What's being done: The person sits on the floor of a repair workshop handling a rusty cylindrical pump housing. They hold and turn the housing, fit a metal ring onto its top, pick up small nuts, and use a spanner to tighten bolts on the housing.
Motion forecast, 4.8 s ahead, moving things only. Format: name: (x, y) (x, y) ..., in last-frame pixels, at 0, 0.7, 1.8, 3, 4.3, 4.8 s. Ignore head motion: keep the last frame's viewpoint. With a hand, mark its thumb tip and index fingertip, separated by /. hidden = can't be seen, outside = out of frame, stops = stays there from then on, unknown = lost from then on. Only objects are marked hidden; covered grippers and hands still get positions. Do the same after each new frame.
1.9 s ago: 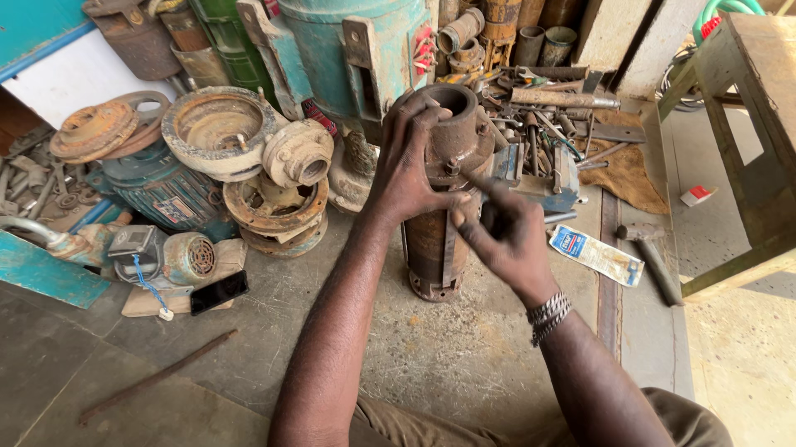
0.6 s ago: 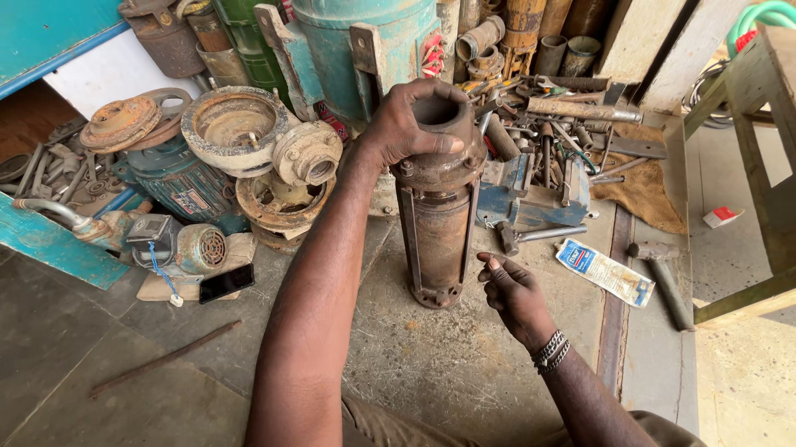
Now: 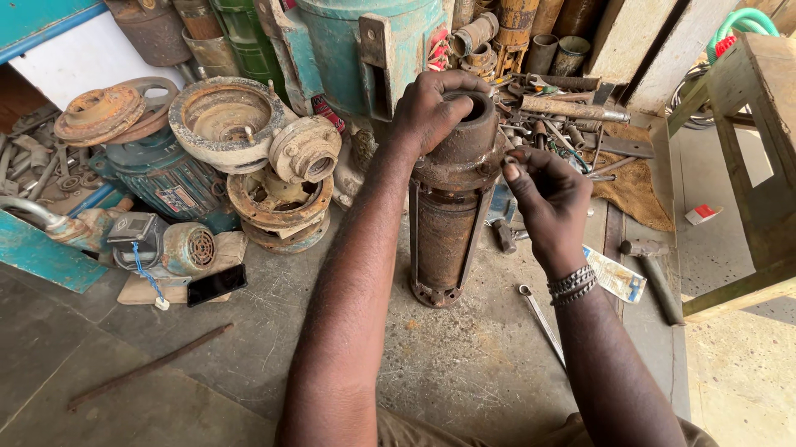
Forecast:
small metal nut: (510, 160) (489, 159) (485, 160) stops
right hand: (509, 171)/(514, 157) (483, 167)/(499, 162) (475, 164)/(504, 162) (474, 161)/(497, 163) (499, 187)/(503, 193) (490, 183)/(502, 161)

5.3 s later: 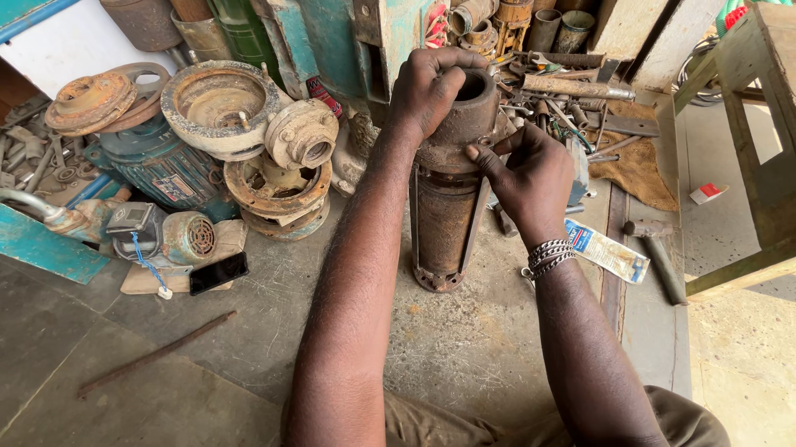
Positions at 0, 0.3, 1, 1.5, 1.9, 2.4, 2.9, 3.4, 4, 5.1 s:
right hand: (472, 151)/(503, 159) (474, 146)/(503, 156) (478, 147)/(501, 152) (481, 145)/(498, 143) (476, 147)/(504, 157) (479, 143)/(496, 149) (476, 147)/(501, 154) (479, 143)/(502, 157) (480, 143)/(490, 147) (476, 146)/(495, 158)

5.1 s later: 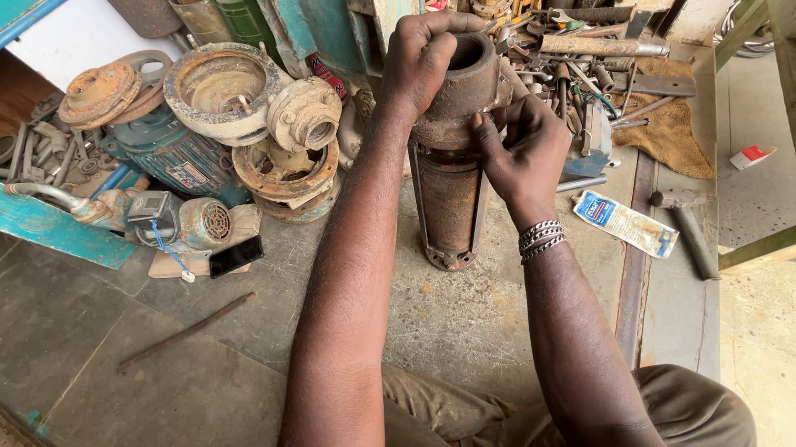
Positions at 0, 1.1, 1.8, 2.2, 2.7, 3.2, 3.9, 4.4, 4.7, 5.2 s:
rusty cylindrical pump housing: (450, 161) (458, 163) (454, 162) (452, 160) (456, 161) (473, 153) stops
small metal nut: hidden hidden (493, 244) (513, 232) (510, 233) (517, 246) (483, 215) (472, 114) (477, 117) (478, 120)
left hand: (447, 40)/(477, 22) (457, 119)/(470, 102) (495, 61)/(442, 9) (480, 69)/(463, 41) (462, 101)/(487, 58) (531, 255)/(519, 237) (485, 219)/(478, 209) (475, 116)/(468, 109) (476, 123)/(469, 120) (483, 119)/(473, 122)
right hand: (478, 119)/(499, 131) (511, 252)/(507, 233) (510, 242)/(501, 236) (519, 232)/(514, 225) (520, 233)/(512, 223) (513, 247)/(508, 230) (512, 247)/(509, 217) (486, 264)/(497, 222) (484, 264)/(495, 225) (483, 270)/(489, 233)

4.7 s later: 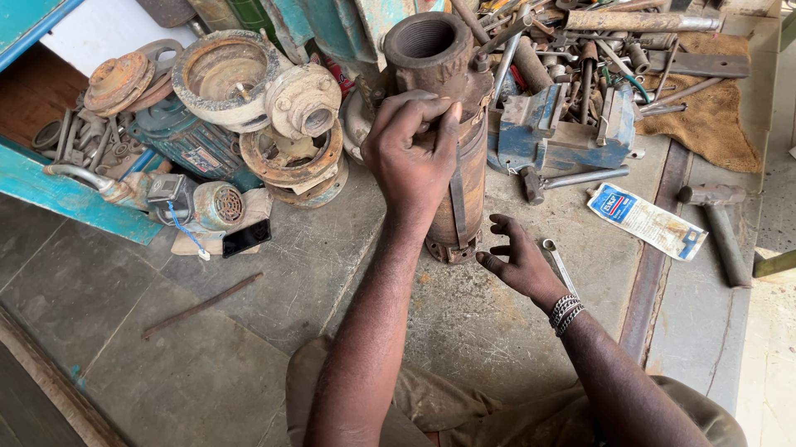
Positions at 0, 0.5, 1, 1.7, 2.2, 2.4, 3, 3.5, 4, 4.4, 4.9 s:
small metal nut: (450, 106) (450, 109) (447, 109) (439, 111) (438, 111) (445, 111) (440, 114) (435, 113) (435, 112) (440, 112) (442, 114)
left hand: (451, 112)/(442, 108) (455, 108)/(444, 112) (451, 115)/(436, 110) (448, 112)/(436, 111) (450, 112)/(437, 110) (451, 116)/(435, 117) (462, 117)/(435, 115) (450, 121)/(390, 49) (453, 123)/(413, 52) (445, 114)/(428, 47) (441, 127)/(430, 50)
right hand: (477, 258)/(493, 217) (475, 264)/(486, 226) (474, 266)/(486, 225) (474, 268)/(482, 229) (472, 274)/(480, 230) (473, 276)/(478, 234) (471, 280)/(474, 241) (471, 284)/(473, 241) (470, 291)/(470, 252) (471, 294)/(470, 260) (473, 299)/(471, 268)

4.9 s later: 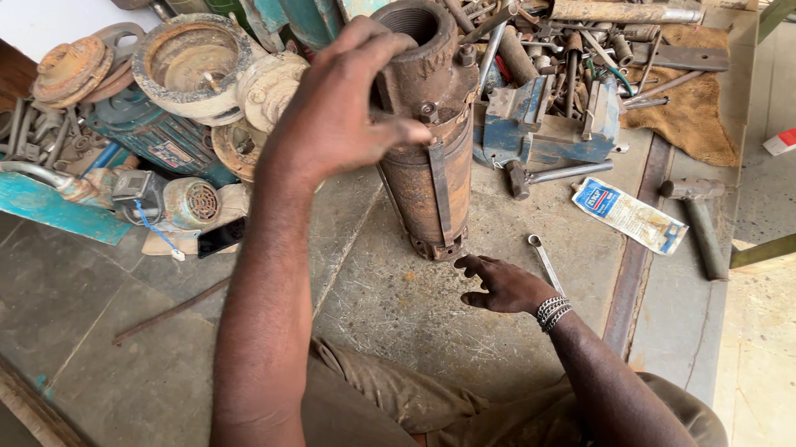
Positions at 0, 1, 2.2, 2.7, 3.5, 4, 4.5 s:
silver ring spanner: (551, 272) (551, 272) (551, 272) (551, 272) (561, 293) (546, 267) (666, 194)
left hand: (426, 125)/(413, 41) (461, 116)/(410, 38) (459, 67)/(419, 53) (434, 85)/(402, 64) (416, 41)/(407, 62) (433, 32)/(462, 11) (482, 129)/(465, 34)
right hand: (459, 298)/(457, 266) (459, 305)/(453, 274) (464, 302)/(460, 272) (488, 277)/(491, 247) (540, 268)/(565, 251) (544, 248)/(543, 250) (733, 199)/(688, 193)

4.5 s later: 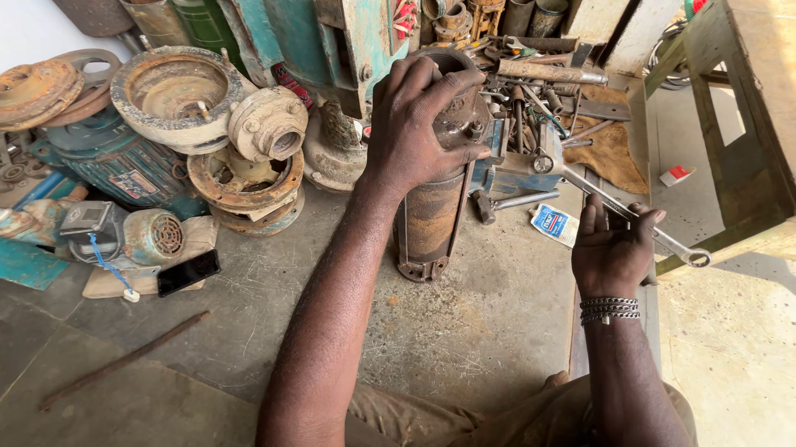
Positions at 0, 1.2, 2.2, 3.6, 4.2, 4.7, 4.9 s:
silver ring spanner: (621, 209) (565, 84) (594, 177) (617, 106) (592, 89) (536, 223) (569, 201)
left hand: (484, 155)/(477, 78) (494, 155)/(473, 129) (489, 175)/(469, 61) (483, 168)/(482, 107) (483, 159)/(466, 120) (488, 165)/(481, 95) (487, 162)/(471, 82)
right hand: (667, 211)/(635, 208) (590, 58)/(579, 62) (568, 131)/(542, 130) (641, 65)/(574, 109) (597, 46)/(567, 105) (556, 179)/(513, 176) (595, 167)/(555, 156)

